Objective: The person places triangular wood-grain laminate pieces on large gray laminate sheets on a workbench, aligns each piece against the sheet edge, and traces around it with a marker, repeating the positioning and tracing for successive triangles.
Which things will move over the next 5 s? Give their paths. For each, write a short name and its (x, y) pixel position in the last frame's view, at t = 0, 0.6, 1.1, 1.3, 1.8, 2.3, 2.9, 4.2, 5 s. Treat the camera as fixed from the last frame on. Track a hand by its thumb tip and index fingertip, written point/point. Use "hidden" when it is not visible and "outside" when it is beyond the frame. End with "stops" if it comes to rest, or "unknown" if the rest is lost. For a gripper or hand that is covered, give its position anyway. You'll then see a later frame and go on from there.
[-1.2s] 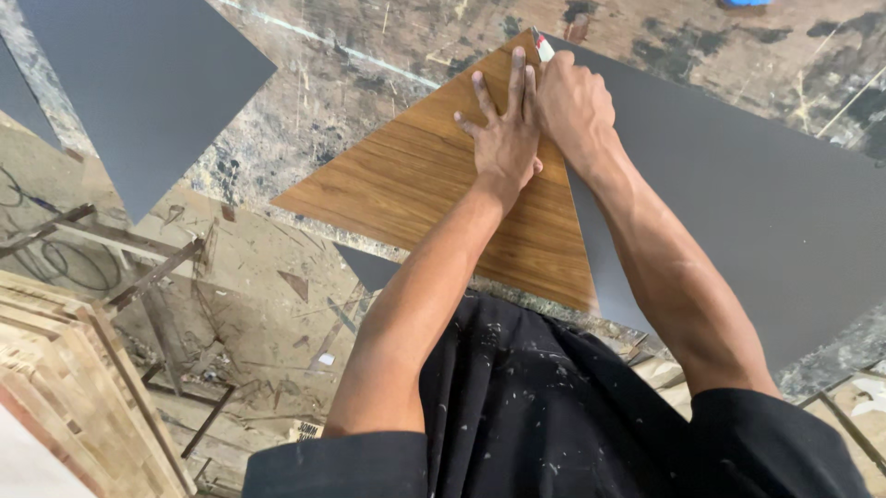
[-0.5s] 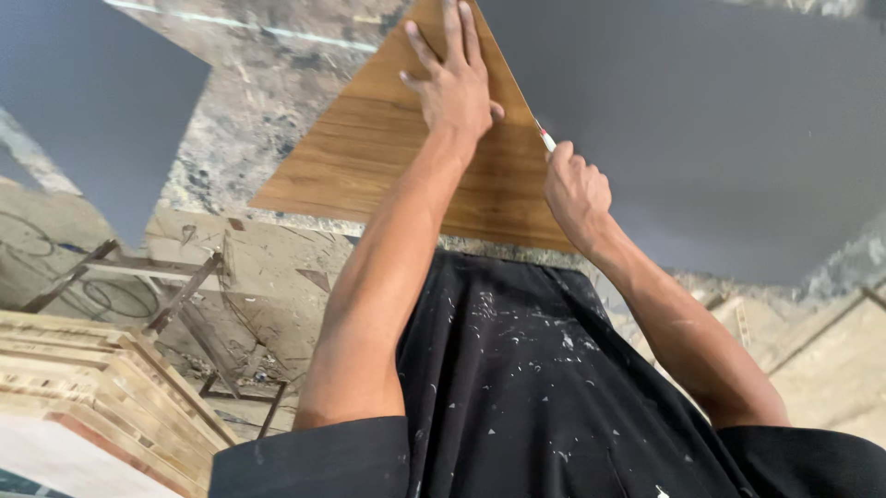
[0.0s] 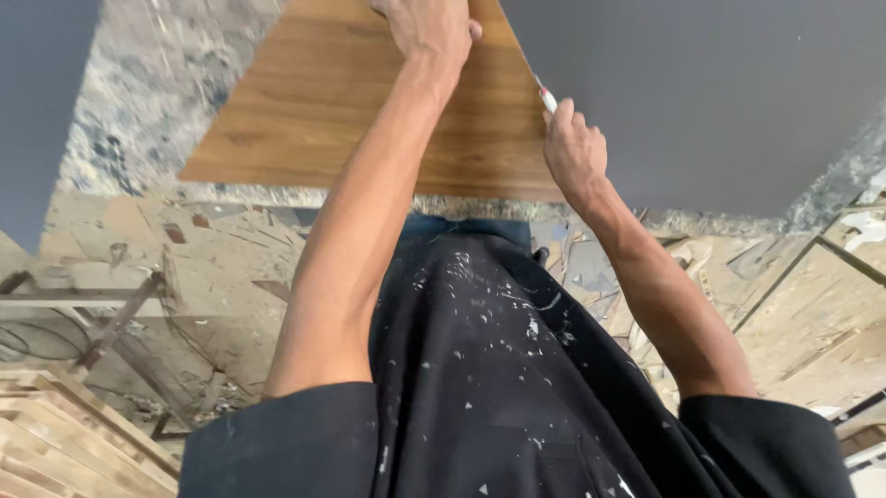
wood-grain laminate triangle: (388, 90) (385, 90) (403, 110) (400, 98) (385, 72) (390, 66) (381, 59) (378, 37) (403, 48)
gray four-sided laminate sheet: (706, 76) (706, 76) (706, 76) (706, 76) (700, 20) (803, 81) (747, 153) (817, 159) (789, 174)
white and red utility knife: (550, 102) (527, 82) (580, 208) (579, 210) (822, 139) outside (673, 357) (848, 312) (577, 100)
left hand: (474, 39)/(444, 7) (532, 165)/(500, 101) (527, 166)/(495, 98) (526, 164)/(495, 90) (533, 145)/(511, 58) (558, 141)/(511, 53) (548, 126)/(524, 50) (507, 84)/(472, 10) (290, 56)/(222, 22)
right hand: (547, 116)/(563, 121) (531, 104)/(545, 111) (579, 216)/(589, 216) (588, 221)/(593, 223) (802, 125)/(814, 131) (855, 214)/outside (650, 340)/(669, 330) (794, 287)/(829, 291) (568, 106)/(581, 87)

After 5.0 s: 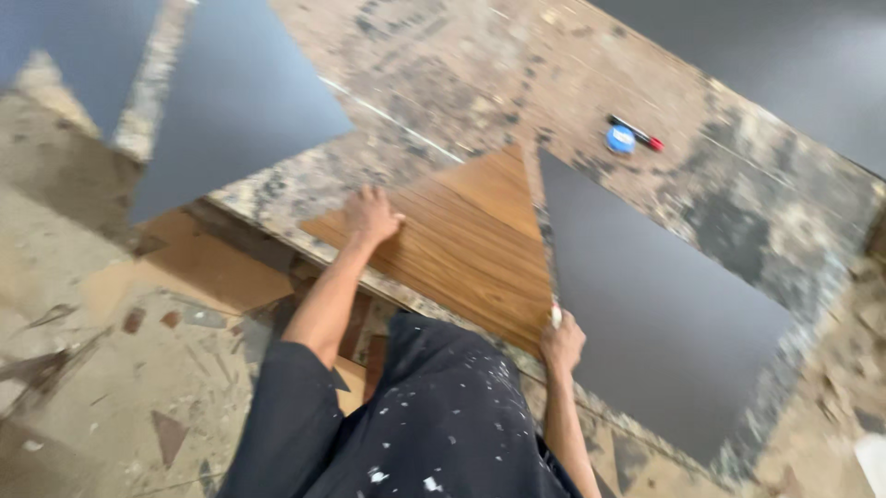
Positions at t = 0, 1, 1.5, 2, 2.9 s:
wood-grain laminate triangle: (464, 242) (659, 188) (693, 339) (620, 279) (559, 286)
white and red utility knife: (556, 317) (627, 366) (571, 411) (568, 377) (543, 420)
left hand: (401, 217)/(376, 188) (452, 186)/(457, 195) (608, 224)/(624, 225) (526, 215)/(533, 174) (421, 219)/(425, 214)
right hand: (550, 318)/(560, 311) (601, 337)/(600, 349) (557, 389)/(559, 387) (567, 370)/(593, 377) (553, 400)/(556, 408)

